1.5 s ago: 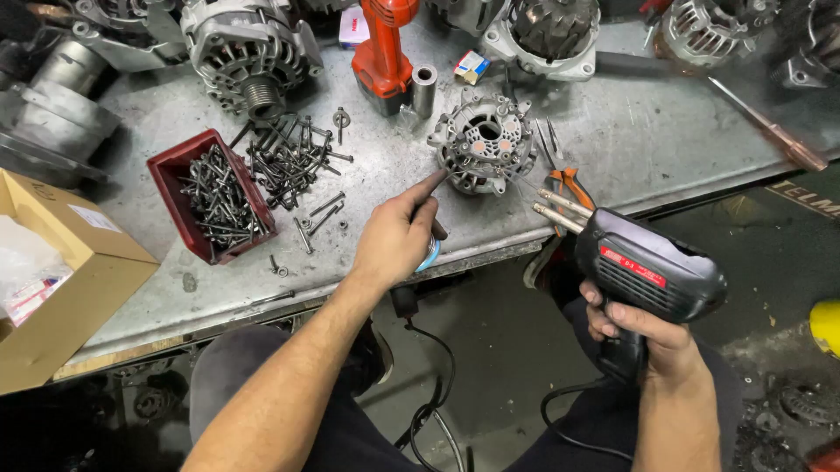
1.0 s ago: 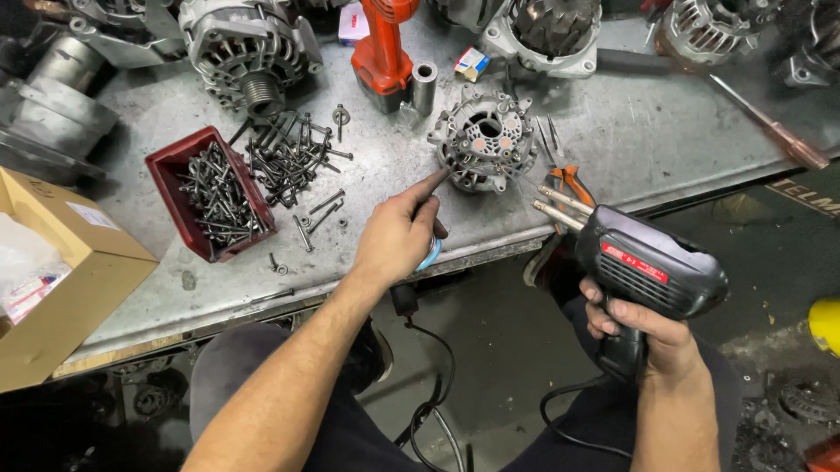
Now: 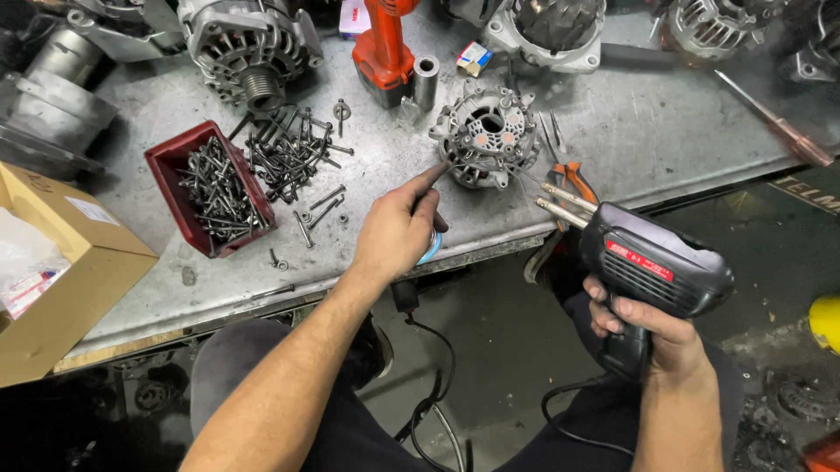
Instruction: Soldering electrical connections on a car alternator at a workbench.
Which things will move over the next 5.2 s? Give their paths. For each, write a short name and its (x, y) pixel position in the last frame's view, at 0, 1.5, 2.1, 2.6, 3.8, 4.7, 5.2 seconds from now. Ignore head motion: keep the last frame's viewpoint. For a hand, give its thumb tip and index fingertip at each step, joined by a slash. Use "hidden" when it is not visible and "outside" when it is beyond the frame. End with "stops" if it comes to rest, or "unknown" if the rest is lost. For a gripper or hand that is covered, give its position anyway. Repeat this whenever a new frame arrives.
black soldering gun with red label: (648, 267) (647, 266) (646, 264) (645, 264) (662, 265) (692, 257) (661, 264)
blue spool of solder wire: (430, 246) (435, 246) (435, 246) (437, 244) (439, 233) (415, 203) (418, 215)
left hand: (430, 198)/(446, 169) (434, 198)/(449, 168) (433, 199)/(448, 167) (435, 195)/(448, 165) (434, 184)/(444, 194) (411, 151)/(416, 164) (427, 160)/(426, 191)
right hand: (622, 312)/(613, 244) (619, 312)/(609, 243) (620, 308)/(610, 245) (618, 308)/(608, 247) (637, 311)/(616, 244) (663, 301)/(635, 237) (642, 310)/(606, 263)

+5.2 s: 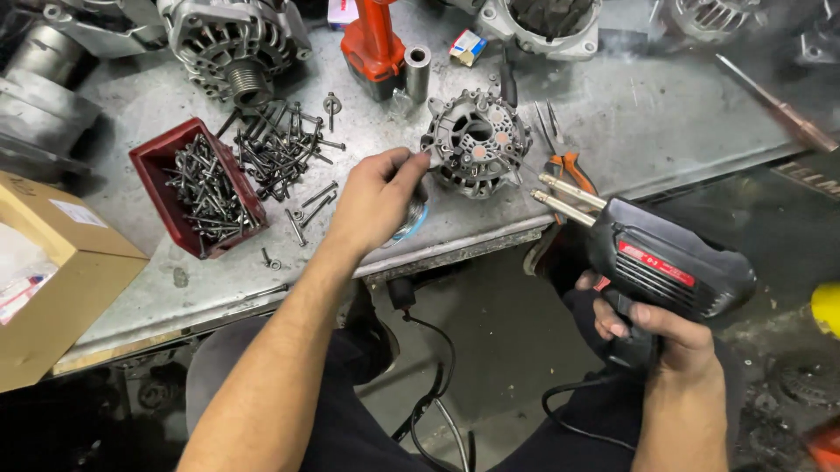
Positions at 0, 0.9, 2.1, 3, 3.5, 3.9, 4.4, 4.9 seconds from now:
black soldering gun with red label: (663, 269) (649, 271) (642, 270) stops
blue spool of solder wire: (412, 218) (400, 241) (403, 241) stops
left hand: (420, 160)/(420, 193) (410, 195)/(430, 178) (411, 194)/(431, 179) stops
right hand: (642, 317)/(606, 267) (626, 316)/(609, 245) (620, 316)/(601, 248) (615, 319)/(606, 237) (616, 319)/(602, 248) stops

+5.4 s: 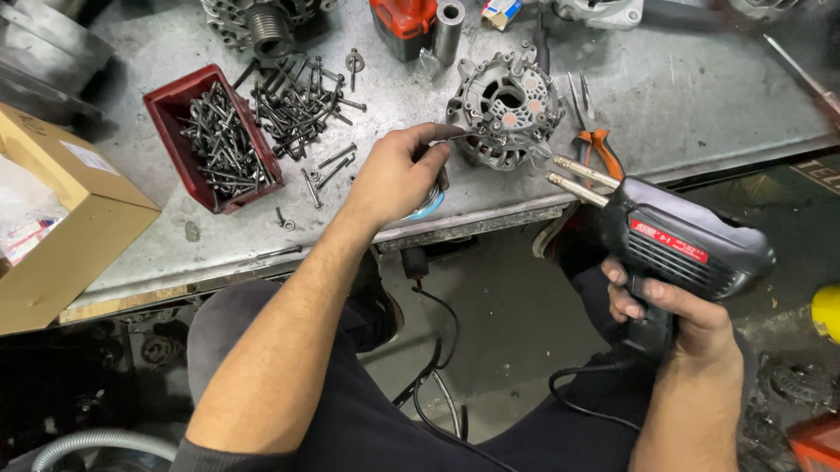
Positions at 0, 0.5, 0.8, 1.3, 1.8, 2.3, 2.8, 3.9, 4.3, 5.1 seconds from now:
black soldering gun with red label: (677, 246) (671, 247) (670, 247) (670, 247) (670, 246) (668, 243) (668, 246) (669, 247) (667, 251) (660, 255)
blue spool of solder wire: (427, 202) (429, 203) (432, 202) (433, 202) (430, 202) (433, 202) (432, 202) (392, 237) (401, 242) (419, 208)
left hand: (441, 154)/(460, 138) (445, 151)/(461, 138) (448, 152)/(463, 138) (448, 153)/(463, 138) (443, 149)/(463, 138) (447, 151)/(462, 137) (447, 151)/(464, 139) (435, 223)/(434, 220) (435, 228)/(441, 223) (442, 163)/(446, 171)
right hand: (650, 297)/(637, 224) (646, 297)/(629, 225) (644, 297)/(630, 225) (644, 296)/(629, 222) (645, 295)/(627, 224) (641, 293)/(624, 225) (642, 296)/(627, 222) (642, 296)/(627, 228) (641, 298)/(628, 227) (629, 301)/(623, 232)

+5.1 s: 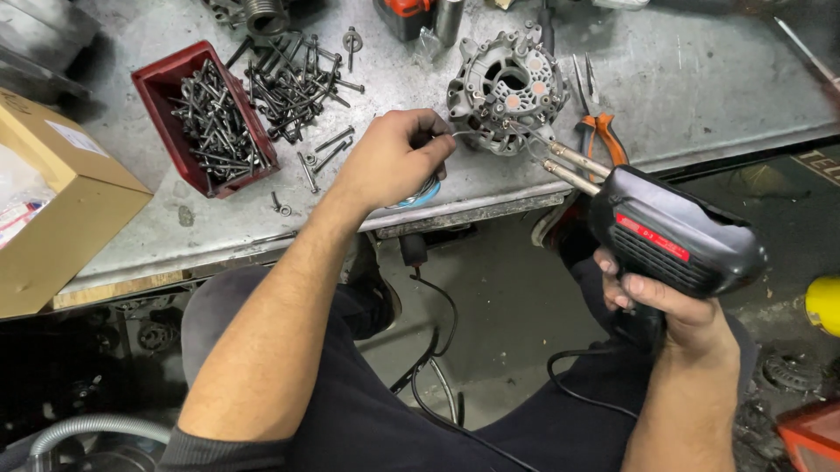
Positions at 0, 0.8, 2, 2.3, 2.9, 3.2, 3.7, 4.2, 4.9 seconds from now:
black soldering gun with red label: (667, 241) (823, 248) outside outside (833, 213) (799, 216) (710, 226) (686, 222) (679, 223)
blue spool of solder wire: (420, 193) (512, 363) (456, 283) (463, 232) (460, 183) (452, 149) (439, 182) stops
left hand: (444, 146)/(448, 154) (577, 368)/(560, 371) (511, 293)/(501, 280) (511, 204)/(492, 220) (480, 125)/(485, 143) (483, 143)/(481, 112) (446, 133)/(457, 156) (446, 133)/(458, 140) (440, 136)/(449, 145)
right hand: (634, 289)/(629, 219) (778, 287)/(782, 213) outside (799, 290)/(802, 246) outside/(795, 148) (776, 256)/(759, 178) (676, 281)/(661, 205) (655, 273)/(640, 201) (647, 274)/(634, 202)

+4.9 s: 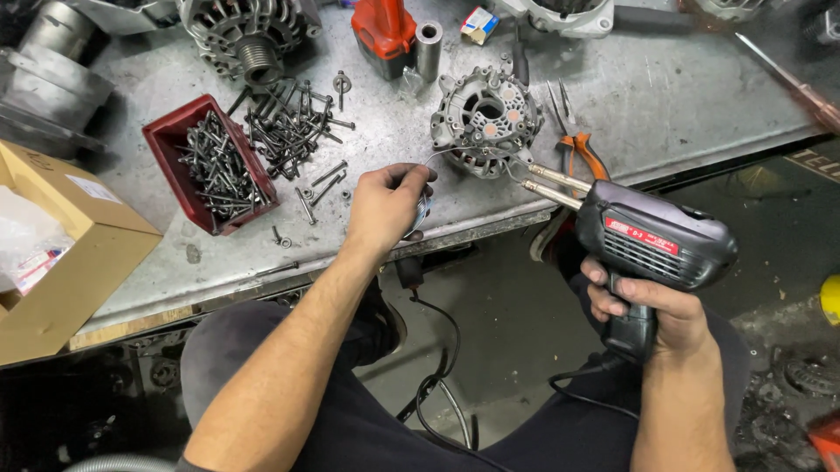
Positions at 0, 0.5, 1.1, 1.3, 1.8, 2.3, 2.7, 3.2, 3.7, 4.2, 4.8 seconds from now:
black soldering gun with red label: (651, 243) (647, 245) (643, 247) (642, 248) (638, 249) (636, 252) (661, 250) (778, 255) (737, 239) (681, 238) (661, 238)
blue spool of solder wire: (420, 211) (420, 213) (422, 211) (421, 211) (421, 212) (421, 214) (422, 223) (476, 273) (418, 208) (423, 221) (426, 223)
left hand: (422, 173)/(433, 180) (422, 174)/(434, 182) (422, 176)/(432, 181) (423, 174)/(434, 181) (423, 176)/(430, 181) (424, 179)/(429, 186) (431, 197)/(431, 198) (511, 281)/(505, 278) (420, 154)/(429, 186) (429, 175)/(439, 196) (434, 178)/(438, 204)
right hand: (625, 294)/(608, 224) (621, 296)/(603, 226) (613, 297)/(603, 224) (611, 294)/(601, 221) (610, 297)/(602, 226) (609, 302)/(598, 236) (639, 306)/(610, 231) (792, 272)/(748, 200) (722, 282)/(689, 207) (671, 284)/(628, 224) (652, 284)/(615, 229)

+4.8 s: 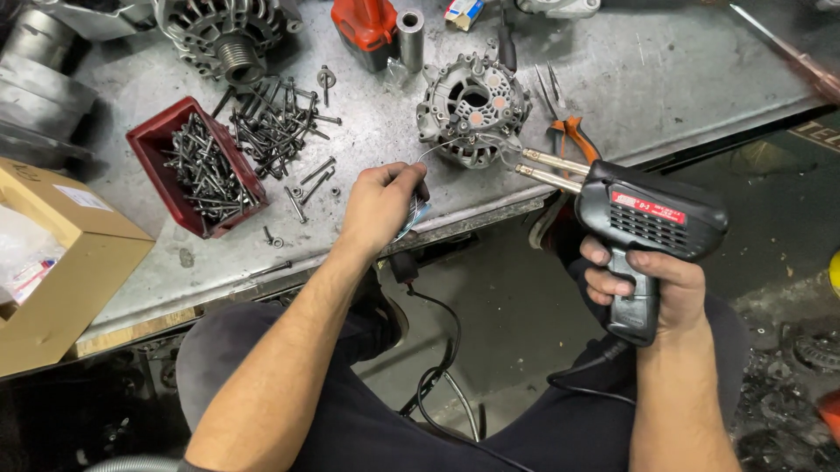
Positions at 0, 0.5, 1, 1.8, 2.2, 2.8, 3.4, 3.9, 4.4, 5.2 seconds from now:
right hand: (641, 266)/(602, 212) (630, 269)/(599, 213) (626, 272)/(596, 211) (625, 273)/(595, 213) (630, 275)/(600, 211) (628, 277)/(597, 213) (628, 278)/(600, 210) (619, 278)/(592, 211) stops

